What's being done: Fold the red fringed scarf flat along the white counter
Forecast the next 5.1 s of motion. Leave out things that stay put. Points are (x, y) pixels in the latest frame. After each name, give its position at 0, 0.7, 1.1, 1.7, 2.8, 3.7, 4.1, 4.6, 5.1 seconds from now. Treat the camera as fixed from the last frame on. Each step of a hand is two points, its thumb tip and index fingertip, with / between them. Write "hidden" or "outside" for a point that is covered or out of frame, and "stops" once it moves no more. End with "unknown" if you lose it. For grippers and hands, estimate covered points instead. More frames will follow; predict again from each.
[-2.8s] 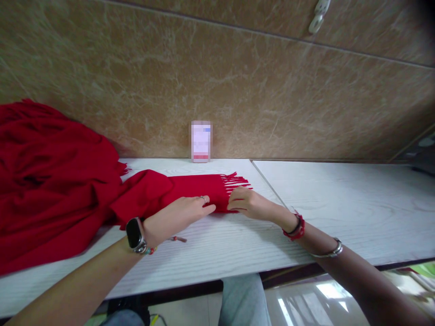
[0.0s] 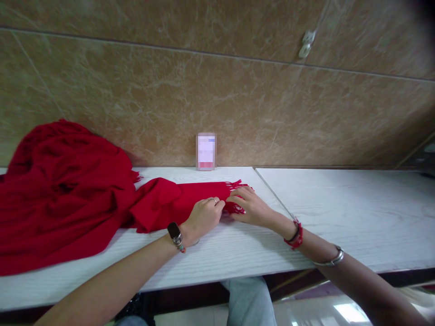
left hand: (218, 208)/(221, 209) (210, 213)/(221, 210) (216, 222)/(222, 205) (218, 187)/(220, 181) (222, 210)/(221, 196) (220, 206)/(216, 193) (221, 186)/(220, 173) (222, 186)/(231, 179) (220, 186)/(226, 168)
right hand: (229, 210)/(227, 204) (234, 211)/(230, 211) (238, 215)/(233, 219) (239, 220)/(239, 222) (236, 195)/(236, 197) (227, 195)/(232, 193) (228, 187)/(227, 185) (226, 191)/(228, 186) (228, 189)/(232, 189)

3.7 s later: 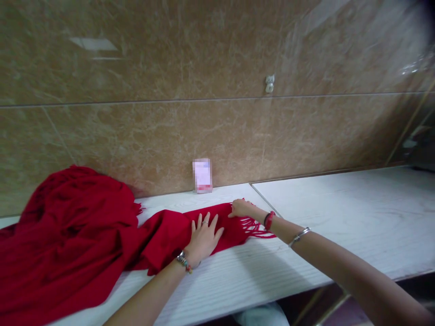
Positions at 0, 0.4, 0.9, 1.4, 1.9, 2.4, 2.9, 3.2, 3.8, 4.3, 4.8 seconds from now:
left hand: (223, 229)/(217, 216) (221, 208)/(220, 195) (222, 208)/(230, 200) (220, 208)/(224, 190) (222, 204)/(222, 189) (230, 216)/(230, 207) (232, 225)/(230, 212) (231, 221)/(227, 208) (229, 219)/(227, 209) (227, 214)/(228, 207) (235, 223)/(233, 212)
right hand: (229, 216)/(234, 213) (228, 208)/(227, 206) (227, 212)/(229, 207) (229, 211)/(232, 209) (233, 211)/(233, 208) (239, 211)/(235, 199) (243, 219)/(238, 217) (236, 215)/(242, 214) (237, 215)/(240, 215) (242, 209)/(239, 203) (244, 210)/(241, 208)

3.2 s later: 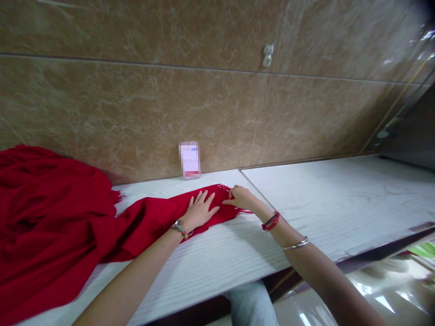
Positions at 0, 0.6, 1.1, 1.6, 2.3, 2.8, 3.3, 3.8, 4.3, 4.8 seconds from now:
red fringed scarf: (150, 220) (149, 221) (150, 220) (150, 219) (150, 220) (153, 219) (159, 213) (161, 218) (163, 219) (158, 221)
left hand: (219, 207)/(214, 194) (217, 205)/(214, 195) (215, 200)/(215, 194) (222, 209)/(221, 199) (217, 208)/(219, 198) (219, 209)/(222, 199) (227, 218)/(226, 209) (218, 208)/(224, 207) (216, 207)/(223, 203) (202, 217)/(214, 207)
right hand: (223, 201)/(230, 199) (225, 201)/(228, 201) (230, 195)/(226, 189) (232, 196)/(229, 194) (230, 201)/(226, 199) (245, 199)/(242, 206) (247, 208)/(238, 209) (240, 200)/(237, 200) (238, 199)/(236, 199) (240, 196)/(236, 195)

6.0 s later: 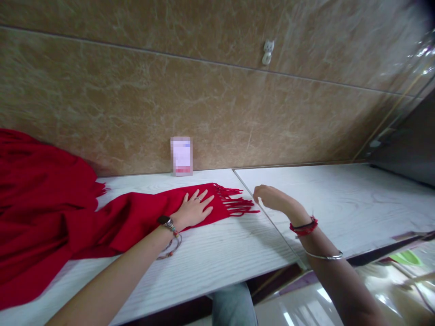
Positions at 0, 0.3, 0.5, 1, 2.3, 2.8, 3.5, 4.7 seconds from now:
left hand: (212, 208)/(214, 197) (212, 207)/(214, 197) (211, 208)/(213, 197) (212, 207)/(213, 198) (212, 209)/(205, 193) stops
right hand: (264, 197)/(255, 203) (233, 211)/(228, 216) (249, 207)/(246, 213) (225, 197)/(219, 199) (230, 184)/(228, 187) (222, 183)/(220, 185) (232, 180)/(228, 182) (239, 194)/(234, 198)

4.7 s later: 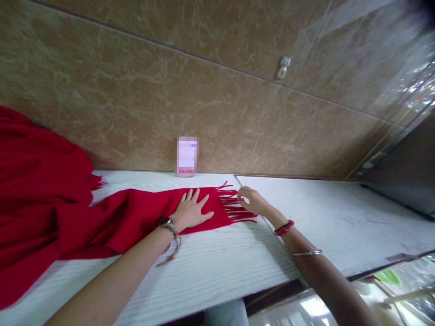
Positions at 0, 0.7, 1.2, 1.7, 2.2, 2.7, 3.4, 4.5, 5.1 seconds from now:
right hand: (242, 201)/(238, 204) (237, 202)/(230, 205) (239, 200)/(232, 202) (243, 198)/(234, 201) (246, 197)/(235, 195) (247, 196)/(240, 195) (225, 211)/(218, 198) (219, 187)/(214, 184) (225, 208)/(219, 196)

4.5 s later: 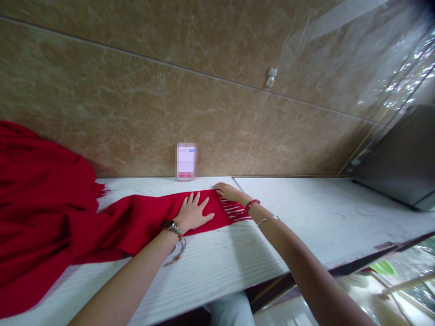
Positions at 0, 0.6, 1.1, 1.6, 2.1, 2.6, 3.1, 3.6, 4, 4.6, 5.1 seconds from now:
red fringed scarf: (143, 218) (143, 220) (141, 219) (142, 219) (142, 218) (143, 220) (141, 219) (140, 217) (139, 218) (140, 218) (159, 213)
right hand: (218, 189)/(213, 187) (225, 209)/(219, 198) (234, 217)/(227, 217) (237, 212)/(232, 216) (239, 215)/(231, 217) (240, 212)/(238, 214) (225, 215)/(220, 201) (213, 207)/(210, 194) (228, 206)/(223, 202) (214, 201)/(211, 194) (247, 200)/(242, 192)

